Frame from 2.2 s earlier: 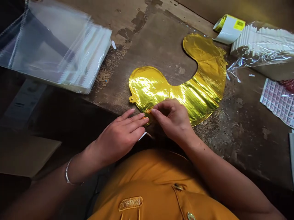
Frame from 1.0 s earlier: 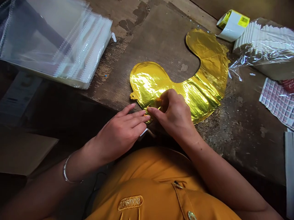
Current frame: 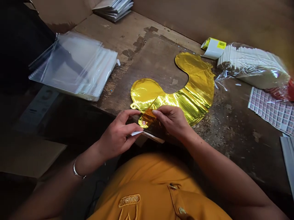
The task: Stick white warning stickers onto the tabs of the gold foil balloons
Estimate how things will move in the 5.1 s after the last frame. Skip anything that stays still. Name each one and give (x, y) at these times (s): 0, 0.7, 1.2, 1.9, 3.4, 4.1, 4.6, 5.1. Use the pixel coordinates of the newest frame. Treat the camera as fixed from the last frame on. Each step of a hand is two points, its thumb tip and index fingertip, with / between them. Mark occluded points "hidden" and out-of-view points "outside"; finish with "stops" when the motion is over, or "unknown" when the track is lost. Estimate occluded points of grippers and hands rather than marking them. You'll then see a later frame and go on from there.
white warning sticker sheet: (146, 136) (148, 138) (148, 138) (149, 138) (167, 146) (153, 146) (151, 145) (150, 145)
gold foil balloon: (184, 103) (185, 103) (204, 87) (194, 91) (198, 75) stops
left hand: (139, 132)/(142, 132) (144, 134)/(145, 137) (142, 133)/(147, 136) (143, 133)/(147, 136) (155, 137)/(154, 140) (155, 136)/(153, 138) (153, 137)/(151, 140) (155, 138)/(150, 139)
right hand: (151, 112)/(155, 120) (157, 122)/(152, 117) (239, 57)/(231, 59) (195, 119)/(194, 105) (183, 133)/(179, 127) (158, 135)/(157, 129) (156, 135)/(154, 134) (155, 140)/(151, 137)

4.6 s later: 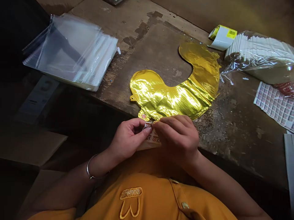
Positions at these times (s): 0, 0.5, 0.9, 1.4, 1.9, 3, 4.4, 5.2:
white warning sticker sheet: (152, 137) (151, 136) (153, 134) (150, 134) (160, 136) (144, 128) stops
left hand: (154, 129)/(151, 132) (156, 129)/(150, 130) (153, 127)/(150, 129) (154, 129)/(152, 128) (144, 132)/(146, 133) (138, 126)/(144, 123) (139, 125)/(144, 124) (134, 124)/(137, 125)
right hand: (156, 127)/(154, 126) (155, 132)/(151, 129) (154, 125)/(155, 117) (155, 126)/(153, 127) (179, 104)/(179, 105) (150, 107)/(153, 111) (151, 106)/(157, 106) (154, 111)/(156, 115)

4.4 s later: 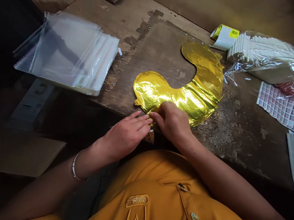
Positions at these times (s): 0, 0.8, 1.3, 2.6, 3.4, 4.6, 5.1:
white warning sticker sheet: (150, 136) (153, 135) (158, 137) (156, 136) (174, 146) (181, 150) (185, 154)
gold foil balloon: (188, 99) (189, 100) (193, 98) (208, 67) stops
left hand: (145, 131)/(150, 130) (142, 131)/(145, 132) (155, 128)/(157, 130) (151, 126)/(154, 129) (155, 128)/(151, 122) (158, 150)/(143, 122) (165, 155)/(160, 142)
right hand: (156, 110)/(163, 110) (160, 116)/(162, 120) (167, 105)/(173, 113) (216, 77)/(213, 73) (235, 140)/(210, 138) (215, 150)/(204, 146) (208, 161)/(216, 134)

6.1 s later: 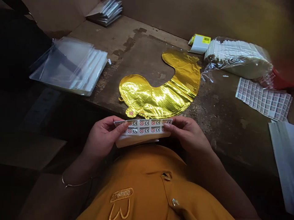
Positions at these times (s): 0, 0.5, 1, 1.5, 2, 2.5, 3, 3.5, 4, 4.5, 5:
white warning sticker sheet: (143, 130) (138, 127) (140, 131) (136, 133) (135, 132) (133, 132) (134, 127) (130, 128) (128, 130) (132, 125) (133, 124)
left hand: (130, 123)/(127, 126) (129, 122)/(123, 101) (140, 126)/(139, 122) (138, 128)/(138, 133) (138, 127)/(137, 132) (138, 127)/(136, 132) (130, 125)/(132, 128) (133, 123)/(132, 128) (133, 124)/(130, 130) (128, 125)/(130, 127) (129, 125)/(132, 126)
right hand: (162, 126)/(164, 128) (154, 124)/(155, 128) (148, 126)/(149, 130) (143, 127)/(145, 132) (143, 123)/(142, 123) (146, 129)/(141, 128) (151, 101)/(152, 103) (141, 113)/(140, 112) (138, 124)/(135, 123) (142, 99)/(144, 101) (139, 104)/(139, 106)

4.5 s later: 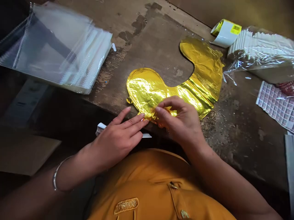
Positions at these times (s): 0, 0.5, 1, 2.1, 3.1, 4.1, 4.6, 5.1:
white warning sticker sheet: (143, 136) (144, 133) (144, 133) (143, 133) (146, 133) (146, 132) (146, 131) (155, 141)
gold foil balloon: (184, 95) (184, 95) (184, 95) (183, 99) (185, 96) (176, 100) (207, 71) (207, 61)
left hand: (139, 136)/(141, 138) (140, 135)/(142, 135) (140, 134)/(141, 135) (138, 134)/(141, 134) (145, 129)/(145, 131) (143, 128)/(144, 132) (142, 128)/(144, 132) (150, 136)/(149, 140)
right hand: (160, 105)/(161, 107) (152, 108)/(152, 111) (150, 109)/(151, 112) (151, 121)/(145, 115) (158, 98)/(163, 107) (177, 83)/(175, 87) (221, 64)/(218, 69) (162, 137)/(160, 133)

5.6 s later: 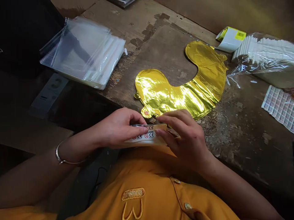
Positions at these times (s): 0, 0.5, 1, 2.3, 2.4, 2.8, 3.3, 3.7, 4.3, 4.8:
white warning sticker sheet: (145, 135) (142, 138) (147, 132) (147, 124) (147, 124) (147, 123) (142, 123) (148, 121) (152, 125) (152, 125)
gold foil balloon: (185, 98) (185, 98) (185, 98) (185, 98) (185, 98) (185, 98) (186, 94) (190, 90) (191, 92) (215, 69)
left hand: (150, 130)/(146, 134) (152, 132)/(149, 134) (142, 129)/(143, 131) (142, 120)/(144, 124) (142, 120)/(144, 123) (142, 120)/(145, 123) (135, 120)/(137, 122) (143, 115)/(145, 116) (147, 117)/(147, 121) (147, 115)/(147, 121)
right hand: (159, 128)/(156, 122) (157, 132)/(152, 128) (169, 114)/(169, 115) (155, 105)/(155, 108) (155, 105)/(155, 109) (157, 100)/(164, 96) (154, 113)/(150, 112) (159, 94)/(165, 108) (167, 106)/(162, 106) (239, 55)/(236, 55)

